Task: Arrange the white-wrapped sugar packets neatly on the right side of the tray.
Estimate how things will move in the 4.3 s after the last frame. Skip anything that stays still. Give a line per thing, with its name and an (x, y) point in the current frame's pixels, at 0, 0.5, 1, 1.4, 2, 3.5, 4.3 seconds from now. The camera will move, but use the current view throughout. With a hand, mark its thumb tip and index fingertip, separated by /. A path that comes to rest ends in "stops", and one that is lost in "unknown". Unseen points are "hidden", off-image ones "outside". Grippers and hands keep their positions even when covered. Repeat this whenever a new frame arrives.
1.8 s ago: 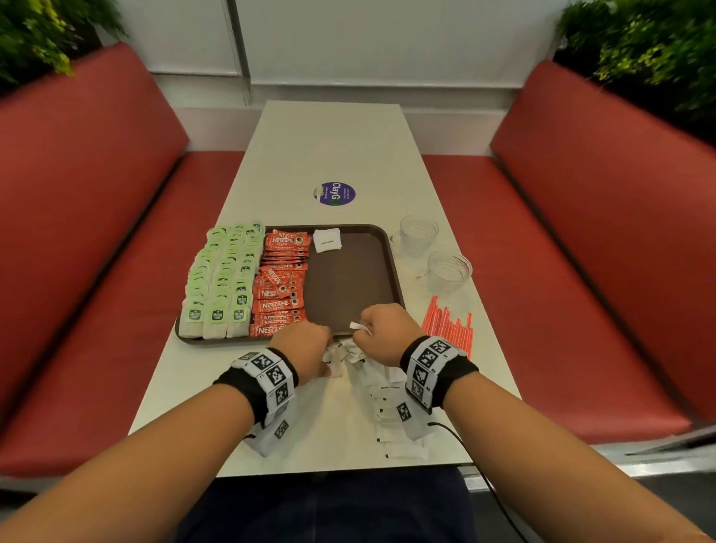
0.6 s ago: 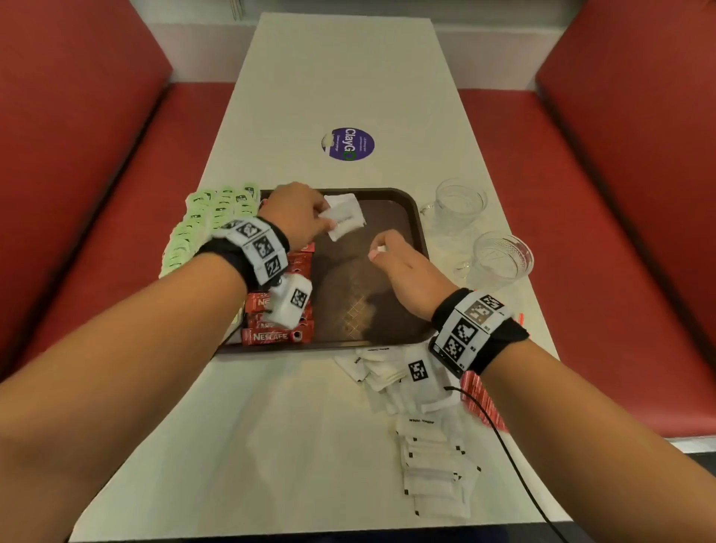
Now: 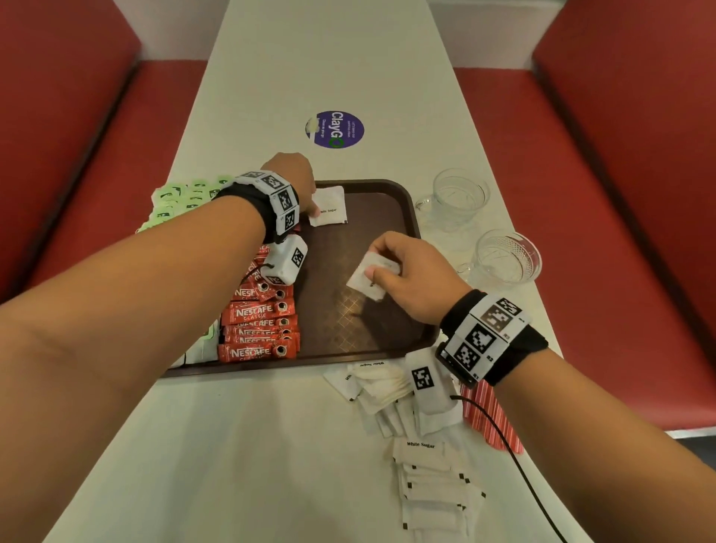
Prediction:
white sugar packet: (373, 275) (370, 256) (348, 235) (331, 216) stops
white sugar packet: hidden hidden hidden hidden hidden (329, 413) (335, 380)
white sugar packet: hidden hidden hidden hidden hidden (403, 373) (372, 378)
left hand: (321, 213)/(306, 196) (330, 216)/(324, 209) (339, 223)/(339, 220) (320, 205)/(318, 203) (356, 218)/(351, 212) (335, 421)/(333, 388) (340, 402)/(338, 365)
right hand: (368, 266)/(369, 261) (381, 235)/(381, 240) (379, 252)/(383, 234) (383, 354)/(385, 336) (382, 392)/(380, 368) (404, 376)/(427, 388) (334, 384)/(345, 378)

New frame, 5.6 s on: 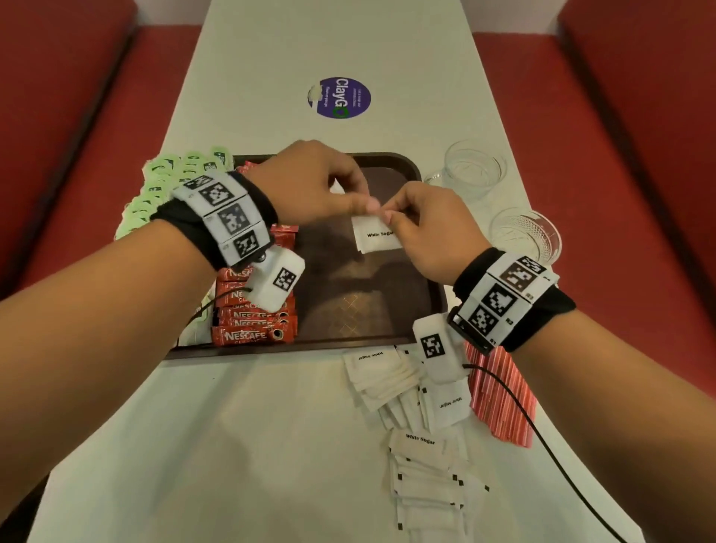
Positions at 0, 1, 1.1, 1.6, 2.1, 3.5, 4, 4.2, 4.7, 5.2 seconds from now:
white sugar packet: (376, 233) (334, 202) (336, 208) (336, 208) (336, 208) hidden hidden hidden hidden hidden
white sugar packet: (370, 360) (370, 360) (370, 360) (366, 363) (368, 328) (337, 209) (347, 215) (342, 215) hidden hidden
white sugar packet: hidden hidden hidden hidden hidden (389, 265) (384, 268) (387, 260) (386, 249) (331, 218)
left hand: (381, 199)/(365, 201) (341, 184)/(325, 176) (353, 198)/(342, 197) (369, 393)/(368, 361) (361, 332)/(362, 329) (337, 207)/(321, 195) (365, 197)/(338, 192) (361, 195)/(332, 185) (379, 243)/(376, 237) (329, 212)/(314, 204)
right hand: (386, 208)/(383, 215) (389, 364)/(388, 347) (386, 368)/(387, 353) (383, 350)/(389, 355) (379, 326)/(383, 324) (402, 261)/(399, 261) (398, 264)/(395, 263) (401, 256)/(396, 254) (399, 251)/(395, 243) (386, 375)/(381, 356)

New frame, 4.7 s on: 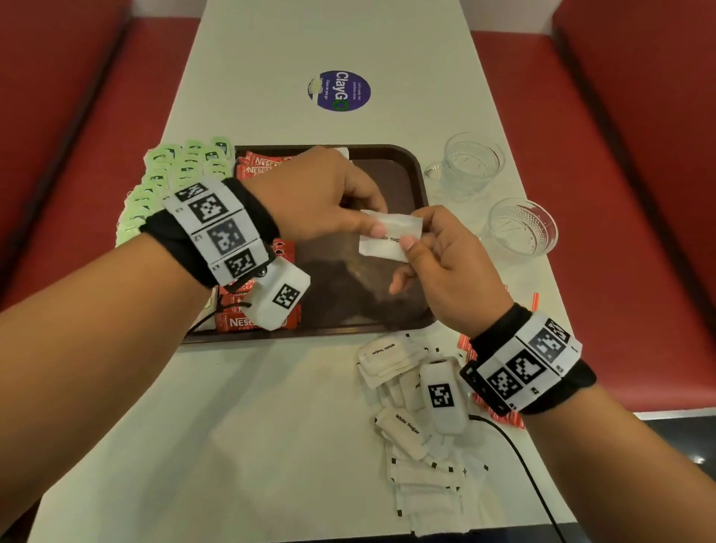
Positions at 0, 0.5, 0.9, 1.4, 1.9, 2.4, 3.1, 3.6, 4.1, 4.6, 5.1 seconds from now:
white sugar packet: (389, 235) (332, 209) (332, 214) (333, 224) (333, 224) (333, 224) hidden hidden hidden hidden hidden
white sugar packet: hidden hidden hidden (412, 421) (425, 451) (344, 407) (330, 218) (326, 215) (326, 215) hidden hidden
white sugar packet: hidden hidden hidden (410, 350) (464, 355) (371, 337) (385, 255) (369, 218) (352, 210) (339, 215) (335, 221)
left hand: (383, 229)/(379, 224) (330, 203)/(315, 195) (366, 219)/(353, 216) (397, 384)/(385, 361) (380, 334)/(374, 339) (321, 287)/(329, 291) (329, 194)/(320, 199) (334, 228)/(322, 207) (354, 195)/(350, 196) (337, 191)/(331, 195) (328, 225)/(329, 212)
right hand: (403, 237)/(399, 230) (388, 360)/(383, 342) (391, 344)/(386, 352) (408, 327)/(431, 353) (442, 331)/(462, 357) (369, 331)/(381, 344) (399, 257)/(394, 261) (382, 218)/(371, 224) (373, 214)/(364, 210) (378, 225)/(368, 218) (352, 224)/(352, 206)

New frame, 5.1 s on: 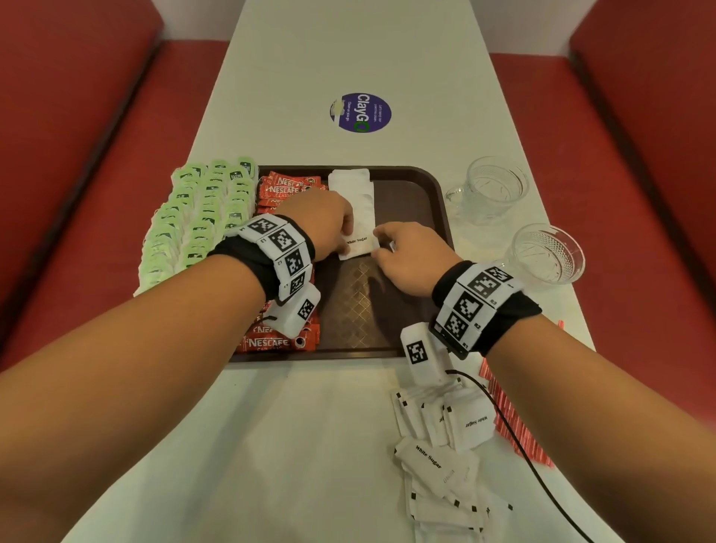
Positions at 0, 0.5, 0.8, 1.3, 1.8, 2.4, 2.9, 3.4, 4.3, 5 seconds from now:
white sugar packet: (357, 243) (374, 232) (357, 235) (356, 250) (362, 255) (362, 255) (362, 255) (362, 255) hidden hidden
white sugar packet: hidden hidden hidden hidden hidden (440, 397) (424, 371) (407, 342) (351, 255) (355, 260)
white sugar packet: hidden hidden hidden hidden hidden hidden (464, 387) (446, 347) (419, 276) (389, 249)
left hand: (349, 246)/(349, 232) (376, 230)/(366, 229) (353, 231)/(344, 227) (355, 253)/(337, 231) (377, 249)/(362, 239) (450, 429)/(432, 386) (409, 375)/(406, 373) (413, 355)/(409, 339) (344, 253)/(340, 234) (381, 236)/(374, 239)
right hand: (374, 246)/(373, 227) (382, 242)/(378, 199) (387, 234)/(391, 236) (383, 256)/(377, 261) (397, 265)/(390, 250) (464, 441)/(464, 396) (457, 386)/(463, 384) (416, 348)/(418, 342) (416, 275)/(426, 290) (406, 246)/(396, 251)

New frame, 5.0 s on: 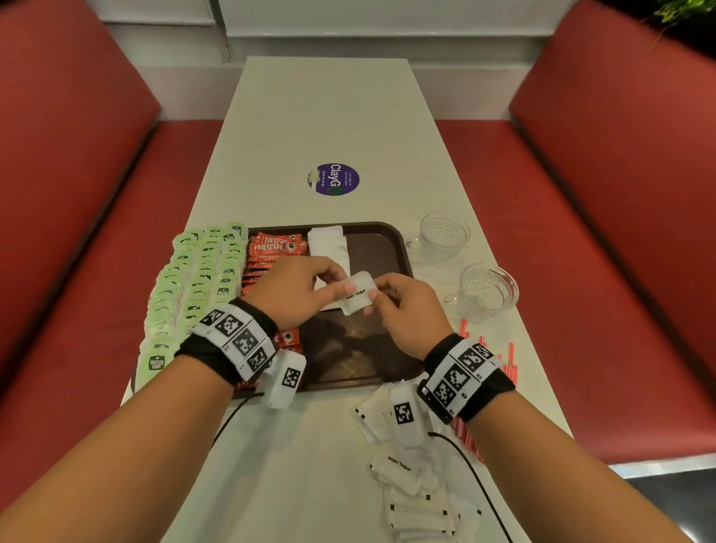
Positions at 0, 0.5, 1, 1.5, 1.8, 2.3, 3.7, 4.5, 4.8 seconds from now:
white sugar packet: (358, 292) (330, 304) (335, 304) (332, 302) (332, 302) (332, 302) (332, 302) hidden hidden
pile of white sugar packets: (409, 470) (409, 470) (409, 470) (409, 470) (409, 470) (417, 492) (351, 445) stops
white sugar packet: hidden hidden hidden hidden hidden hidden (340, 397) (336, 305) (347, 305)
white sugar packet: hidden hidden hidden hidden hidden hidden (375, 377) (393, 316) (398, 298)
left hand: (350, 282)/(345, 285) (327, 297)/(320, 296) (327, 318)/(311, 301) (335, 303)/(323, 294) (385, 406)/(377, 391) (409, 489)/(407, 456) (344, 400)/(348, 381) (332, 315)/(332, 283) (336, 304)/(340, 299)
right hand: (372, 289)/(364, 293) (359, 310)/(356, 306) (354, 311)/(350, 312) (368, 317)/(366, 303) (406, 413)/(415, 401) outside/(456, 519) (386, 367)/(384, 385) (356, 328)/(360, 313) (368, 304)/(375, 308)

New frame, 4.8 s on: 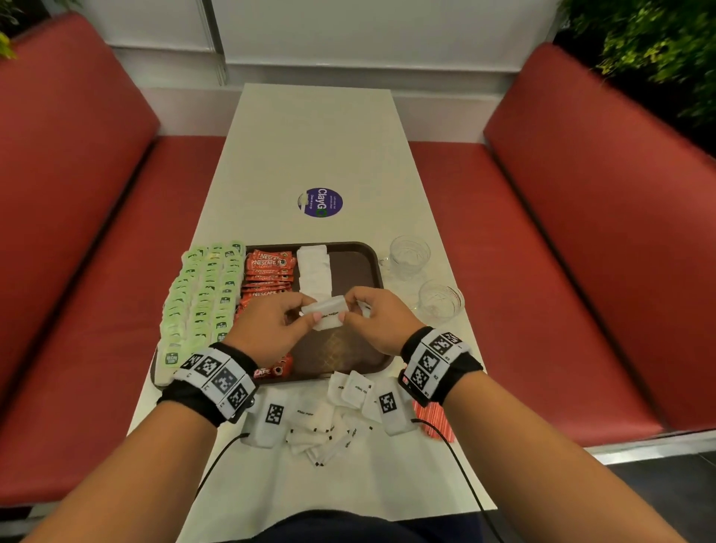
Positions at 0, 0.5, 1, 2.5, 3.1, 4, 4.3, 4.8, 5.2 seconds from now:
white sugar packet: (365, 308) (362, 308) (354, 303) (321, 317) (321, 317) hidden hidden hidden hidden
white sugar packet: hidden hidden hidden hidden (352, 383) (322, 316) (317, 327) (323, 324) hidden
white sugar packet: hidden hidden hidden hidden (383, 350) (361, 318) (368, 334) (351, 331) (340, 326)
left hand: (317, 312)/(321, 308) (305, 304)/(303, 299) (312, 286)/(301, 289) (330, 337)/(325, 335) (348, 386)/(347, 375) (314, 313)/(317, 310) (314, 327)/(308, 318) (320, 333)/(314, 319) (334, 309)/(329, 313)
right hand: (341, 312)/(347, 315) (370, 304)/(370, 305) (357, 302)/(361, 300) (351, 362)/(359, 360) (375, 355)/(376, 360) (340, 314)/(342, 319) (366, 313)/(363, 322) (356, 321)/(352, 321) (345, 312)/(344, 314)

